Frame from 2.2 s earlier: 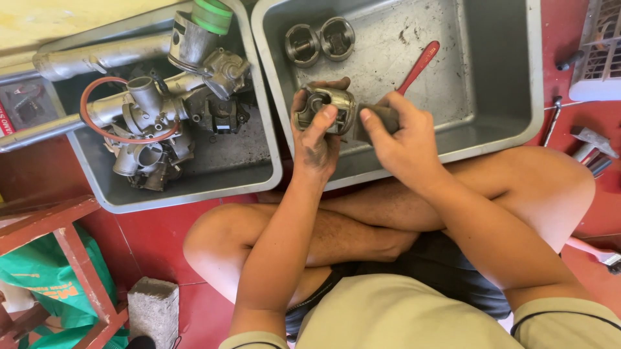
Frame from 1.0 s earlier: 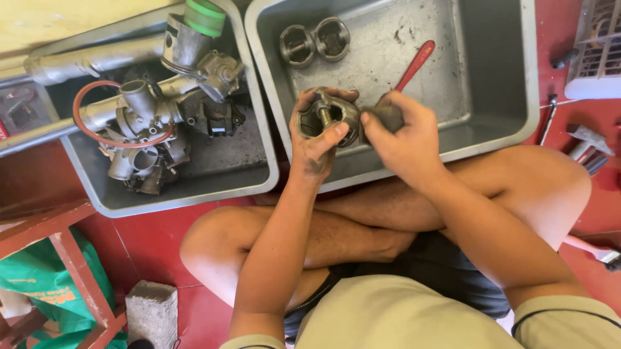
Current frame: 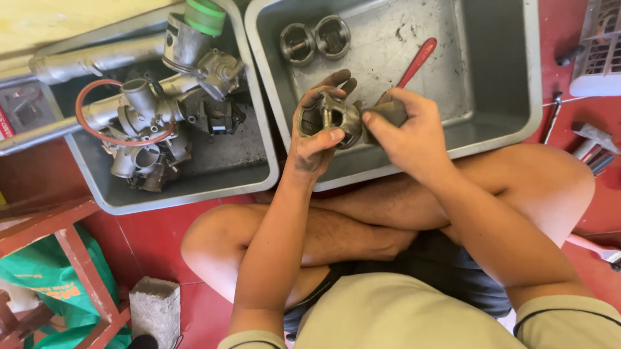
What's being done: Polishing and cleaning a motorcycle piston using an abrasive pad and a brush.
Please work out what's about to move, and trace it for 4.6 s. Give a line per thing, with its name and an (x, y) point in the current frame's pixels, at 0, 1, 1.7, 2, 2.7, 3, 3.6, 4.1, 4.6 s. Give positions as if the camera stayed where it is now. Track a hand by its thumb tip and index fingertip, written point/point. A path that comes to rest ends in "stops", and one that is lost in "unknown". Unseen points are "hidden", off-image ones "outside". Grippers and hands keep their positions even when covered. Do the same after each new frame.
metal motorcycle piston: (331, 122) (335, 125) (320, 108) (320, 111) stops
dark gray abrasive pad: (384, 116) (388, 111) (377, 110) (375, 114) (375, 109) (375, 107) (375, 105) (369, 114) (368, 116)
left hand: (345, 134)/(339, 94) (341, 145)/(339, 101) (316, 99)/(306, 83) (317, 103)/(305, 86) (342, 107)/(309, 91) (341, 104)/(310, 89) (340, 101)/(310, 95) (332, 96)/(306, 93) (332, 97)/(308, 94)
right hand: (365, 117)/(378, 124) (369, 113)/(380, 119) (368, 99)/(370, 113) (365, 105)/(368, 118) (357, 109)/(367, 114) (359, 106)/(372, 114) (361, 99)/(375, 113) (356, 104)/(374, 122) (355, 107)/(372, 124)

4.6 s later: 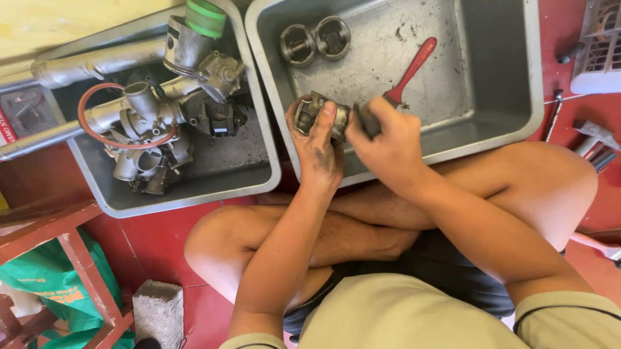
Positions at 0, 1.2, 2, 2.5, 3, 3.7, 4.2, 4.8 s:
dark gray abrasive pad: (367, 120) (376, 113) (373, 113) (369, 128) (368, 122) (365, 114) (367, 120) (386, 101)
left hand: (331, 103)/(308, 99) (313, 113)/(310, 96) (319, 114)/(300, 98) (320, 114)/(300, 99) (320, 119)/(298, 102) (322, 111)/(308, 107) (321, 112)/(308, 108) (292, 110)/(315, 89)
right hand: (353, 112)/(371, 129) (351, 117)/(369, 121) (359, 110)/(368, 119) (355, 124)/(367, 134) (353, 114)/(370, 131) (355, 108)/(374, 125) (356, 113)/(374, 130) (373, 99)/(381, 98)

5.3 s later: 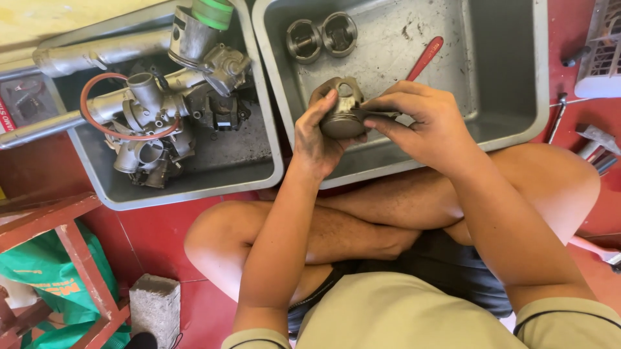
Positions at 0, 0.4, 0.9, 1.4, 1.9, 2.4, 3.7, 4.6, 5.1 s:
dark gray abrasive pad: (381, 114) (383, 118) (378, 122) (383, 120) (379, 121) (379, 129) (376, 134) (364, 145) (363, 148)
left hand: (328, 88)/(333, 80) (331, 86)/(345, 75) (315, 78)/(337, 90) (337, 90)/(348, 85) (331, 74)/(342, 95) (324, 72)/(337, 95) (326, 92)/(342, 102) (316, 96)/(338, 95) (310, 94)/(330, 96)
right hand: (366, 116)/(369, 106) (371, 120)/(373, 114) (370, 121)/(370, 119) (370, 121)/(372, 119) (362, 115)/(365, 122) (357, 124)/(364, 132) (357, 125)/(360, 129) (349, 133)/(353, 139) (347, 137)/(353, 141)

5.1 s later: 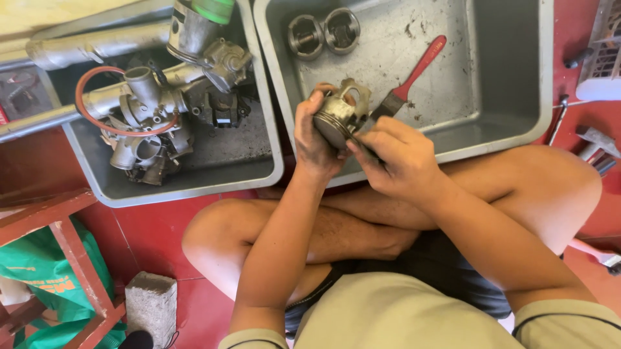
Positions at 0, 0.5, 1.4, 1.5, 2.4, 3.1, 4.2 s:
metal motorcycle piston: (342, 113) (353, 117) (354, 116) (354, 115) (349, 120) (347, 118) (344, 123)
dark gray abrasive pad: (367, 148) (371, 138) (384, 124) (383, 124) (372, 124) (377, 124) (386, 136)
left hand: (311, 91)/(332, 93) (327, 97)/(345, 99) (326, 83)/(350, 102) (320, 82)/(347, 99) (321, 85)/(345, 106) (307, 89)/(344, 99) (305, 100)/(349, 101)
right hand: (351, 137)/(356, 142) (355, 128)/(360, 130) (367, 115)/(370, 119) (368, 118)/(370, 121) (357, 115)/(361, 122) (361, 116)/(365, 127) (366, 133)/(375, 141)

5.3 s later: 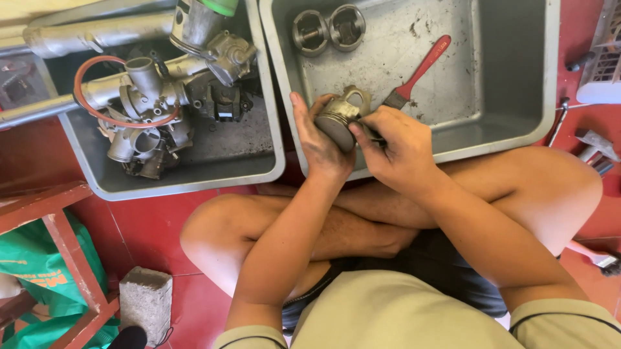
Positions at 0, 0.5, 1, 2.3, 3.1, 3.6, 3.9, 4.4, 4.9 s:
metal motorcycle piston: (343, 118) (338, 114) (336, 112) (344, 113) (332, 106) (355, 90) (360, 89) (334, 100) (335, 103)
dark gray abrasive pad: (371, 134) (365, 140) (367, 138) (378, 136) (395, 134) (402, 103) (421, 96) (399, 107) (390, 116)
left hand: (287, 93)/(337, 95) (284, 87)/(326, 96) (286, 85)/(321, 90) (305, 88)/(342, 94) (283, 72)/(328, 78) (349, 99)/(350, 86) (367, 124)/(344, 52) (321, 103)/(315, 78) (341, 117)/(317, 82)
right hand: (352, 121)/(358, 129) (348, 132)/(354, 136) (352, 131)/(359, 138) (360, 125)/(368, 134) (375, 127)/(382, 134) (396, 100)/(378, 100) (410, 97)/(413, 95) (383, 94)/(392, 113) (378, 101)/(386, 122)

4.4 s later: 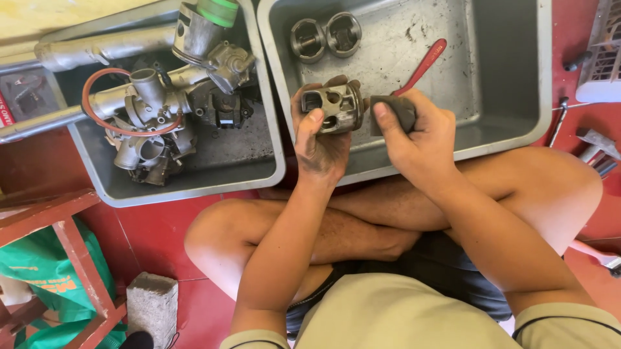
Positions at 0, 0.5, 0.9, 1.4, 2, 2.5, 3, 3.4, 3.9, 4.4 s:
metal motorcycle piston: (331, 108) (331, 110) (331, 111) (331, 112) (336, 118) (336, 108) (345, 110) (345, 116) (346, 111) (347, 111)
dark gray abrasive pad: (393, 113) (385, 122) (384, 121) (387, 117) (411, 111) (394, 128) (384, 126) (370, 135) (374, 131) (374, 129)
left hand: (318, 110)/(313, 87) (336, 123)/(314, 91) (347, 125)/(318, 95) (339, 127)/(315, 89) (301, 97)/(323, 71) (313, 85)/(330, 77) (333, 90)/(340, 85) (329, 90)/(347, 104) (315, 83)/(341, 86) (312, 81)/(342, 94)
right hand: (378, 101)/(387, 119) (373, 108)/(381, 128) (369, 108)/(382, 127) (372, 106)/(381, 125) (398, 109)/(400, 104) (377, 128)/(376, 124) (373, 120)/(372, 121) (364, 128)/(364, 127) (362, 130)/(368, 126) (365, 128)/(369, 124)

